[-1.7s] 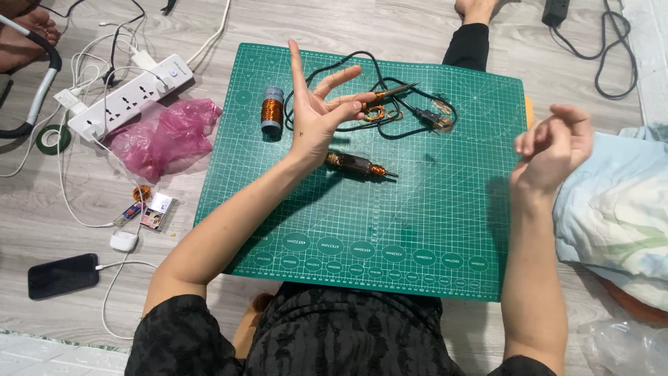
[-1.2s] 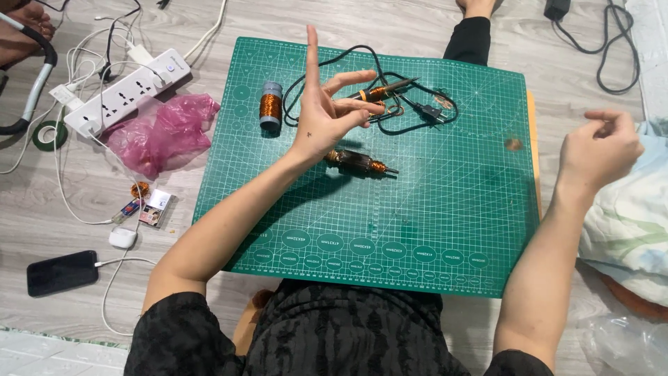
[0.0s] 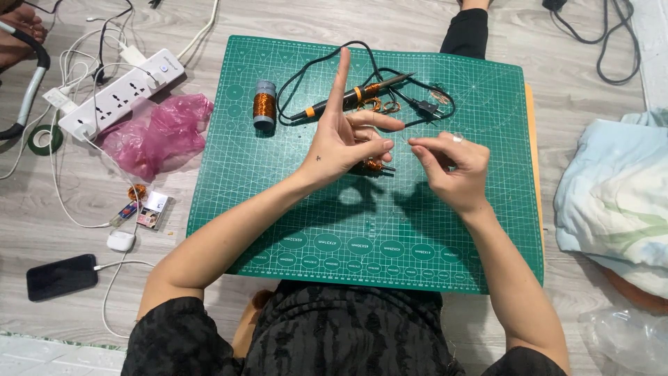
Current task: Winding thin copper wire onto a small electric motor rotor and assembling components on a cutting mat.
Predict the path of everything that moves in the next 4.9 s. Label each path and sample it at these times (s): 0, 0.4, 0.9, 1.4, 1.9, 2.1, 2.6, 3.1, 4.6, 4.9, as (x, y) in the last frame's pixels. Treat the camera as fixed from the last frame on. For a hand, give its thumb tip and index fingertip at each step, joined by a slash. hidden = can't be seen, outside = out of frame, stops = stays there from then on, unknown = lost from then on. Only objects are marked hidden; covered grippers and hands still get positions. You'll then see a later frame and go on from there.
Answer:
thin copper wire strand: (403, 144) (409, 146) (403, 156) (406, 149) (428, 124) (426, 128) (428, 125) (464, 110) hidden hidden
left hand: (389, 146)/(344, 54) (390, 153)/(356, 58) (397, 157)/(358, 63) (394, 145)/(390, 90) (363, 103)/(373, 72) (361, 110)/(362, 55) (373, 146)/(347, 46) (355, 124)/(367, 63) (336, 97)/(359, 83) (349, 109)/(373, 102)
right hand: (412, 149)/(411, 142) (419, 147)/(418, 144) (410, 160)/(405, 152) (416, 151)/(419, 137) (445, 136)/(448, 123) (458, 140)/(443, 136) (471, 132)/(452, 129) (500, 118)/(490, 121) (551, 119)/(578, 89) (454, 136)/(432, 93)

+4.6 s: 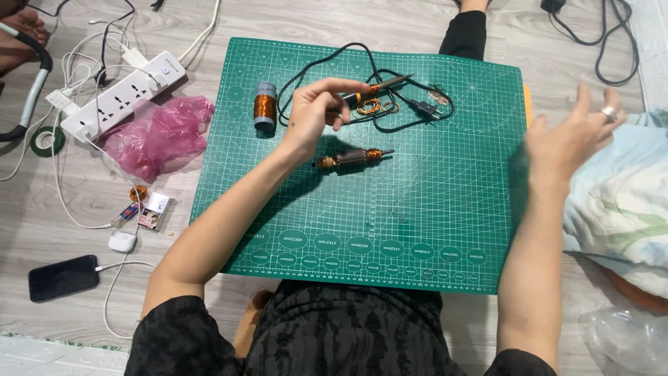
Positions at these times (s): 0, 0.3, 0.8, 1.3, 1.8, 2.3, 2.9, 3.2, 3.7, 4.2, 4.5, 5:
small motor rotor with copper windings: (352, 159) (352, 159) (352, 159) (352, 159) (352, 159) (352, 159) (361, 146) (361, 144) (358, 144) (372, 146) (364, 148) (363, 142)
thin copper wire strand: hidden hidden (407, 130) hidden hidden hidden hidden hidden hidden hidden hidden (381, 146)
left hand: (336, 98)/(359, 83) (349, 109)/(372, 102) (373, 122)/(369, 121) (365, 106)/(343, 127) (344, 112)/(326, 125) (369, 141)/(345, 135) (368, 152)/(361, 144) (368, 152)/(362, 145) (366, 148)/(364, 142) (374, 149)/(374, 145) (377, 150)/(374, 142) (377, 144)/(376, 132)
right hand: (550, 118)/(577, 88) (454, 136)/(432, 93) (429, 133)/(431, 134) (558, 105)/(561, 137) (553, 106)/(555, 133) (612, 120)/(604, 140) (611, 112)/(609, 131) (528, 192)/(543, 174) (609, 250)/(639, 255) (383, 164)/(383, 145) (384, 165)/(378, 161) (398, 158)/(387, 152)

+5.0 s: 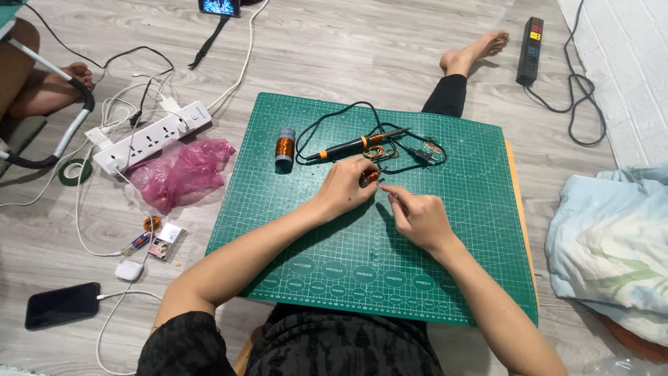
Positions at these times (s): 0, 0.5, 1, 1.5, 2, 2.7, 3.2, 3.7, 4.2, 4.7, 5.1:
small motor rotor with copper windings: (366, 178) (362, 168) (374, 187) (381, 210) (379, 196) (375, 179) (386, 194) (387, 202) (386, 186) (383, 186) (385, 202)
thin copper wire strand: (380, 185) (375, 185) (391, 190) (400, 193) (395, 188) (387, 181) (398, 184) (409, 187) (407, 188) stops
left hand: (376, 184)/(375, 174) (375, 169)/(374, 157) (391, 192)/(393, 177) (394, 215)/(391, 207) (388, 203)/(392, 184) (385, 183)/(387, 168) (396, 198)/(400, 187) (399, 212)/(406, 190) (395, 191)/(402, 172) (395, 192)/(403, 181) (396, 212)/(405, 183)
right hand: (394, 195)/(385, 190) (398, 198)/(379, 193) (414, 193)/(396, 192) (410, 181)/(408, 180) (402, 186)/(401, 186) (404, 187)/(391, 187) (413, 194)/(399, 186) (416, 175)/(419, 177) (404, 187)/(407, 190) (414, 192)/(404, 187) (409, 180)/(412, 181)

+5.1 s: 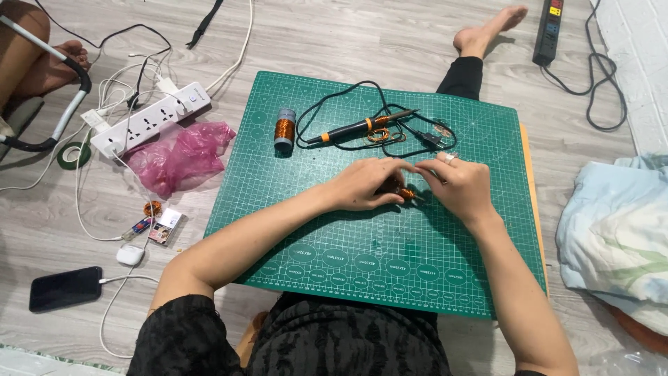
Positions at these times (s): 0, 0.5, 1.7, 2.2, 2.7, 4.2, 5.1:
small motor rotor with copper windings: (392, 188) (384, 163) (389, 187) (390, 189) (387, 193) (379, 154) (390, 187)
thin copper wire strand: (410, 175) (401, 168) (412, 180) (408, 177) (408, 181) (390, 179) (405, 180)
left hand: (403, 198)/(413, 168) (400, 170)/(404, 155) (404, 198)/(405, 186) (402, 199)/(405, 188) (400, 204)/(403, 191) (395, 154)/(396, 143) (401, 203)/(403, 170)
right hand: (418, 166)/(420, 167) (416, 169)/(408, 173) (422, 175)/(422, 172) (417, 169)/(411, 168) (416, 170)/(439, 191) (396, 184)/(414, 200) (415, 168)/(421, 178)

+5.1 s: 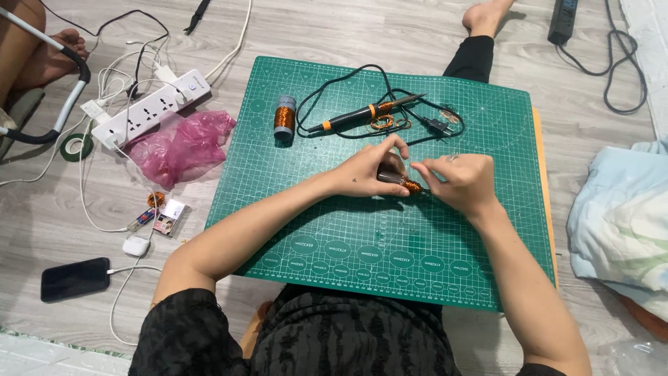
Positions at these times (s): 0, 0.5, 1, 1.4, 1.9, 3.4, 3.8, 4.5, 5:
small motor rotor with copper windings: (395, 179) (391, 159) (395, 171) (393, 185) (390, 164) (391, 179) (387, 156) (392, 179) (392, 180)
left hand: (406, 195)/(408, 161) (406, 163)/(407, 153) (408, 174)/(410, 166) (407, 198)/(407, 174) (407, 172)/(407, 162) (405, 190)/(410, 166) (403, 167)/(404, 150) (405, 192)/(409, 172) (406, 196)/(406, 173)
right hand: (421, 159)/(427, 169) (419, 166)/(424, 172) (423, 167)/(418, 170) (418, 162)/(424, 166) (414, 168)/(407, 169) (415, 164)/(413, 165) (416, 162)/(411, 165) (414, 168)/(413, 166) (416, 167)/(410, 171)

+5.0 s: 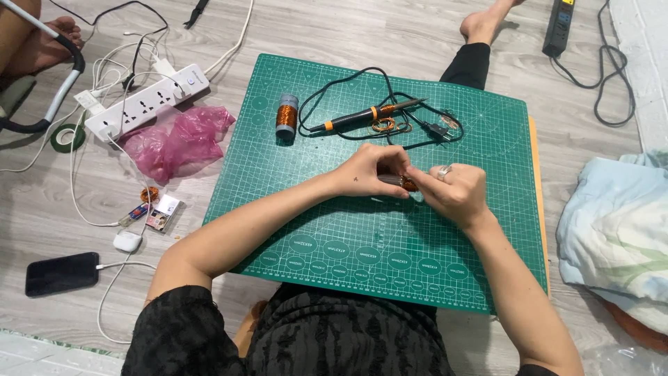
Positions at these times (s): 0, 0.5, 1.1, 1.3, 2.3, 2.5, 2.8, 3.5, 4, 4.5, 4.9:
small motor rotor with copper windings: (392, 181) (391, 165) (390, 159) (394, 174) (395, 184) (395, 183) (396, 184) (390, 151) (397, 174) (398, 189) (398, 168)
thin copper wire strand: (407, 174) (406, 166) (410, 165) (409, 169) (413, 168) (414, 169) (415, 168) (411, 161) (416, 168) (418, 173) (413, 169)
left hand: (406, 197)/(407, 173) (407, 176)/(406, 162) (402, 164)/(403, 149) (406, 181)/(410, 163) (406, 196)/(411, 165) (407, 195)/(410, 175) (401, 193)/(408, 175) (404, 160)/(405, 143) (410, 189)/(416, 168) (408, 199)/(416, 181) (408, 174)/(411, 159)
right hand: (417, 168)/(411, 171) (420, 164)/(414, 168) (420, 169)/(412, 168) (420, 169)/(412, 165) (422, 156)/(426, 166) (422, 156)/(429, 168) (423, 156)/(430, 166) (421, 167)/(415, 167) (423, 168)/(421, 166) (423, 165)/(423, 166) (419, 169)/(419, 170)

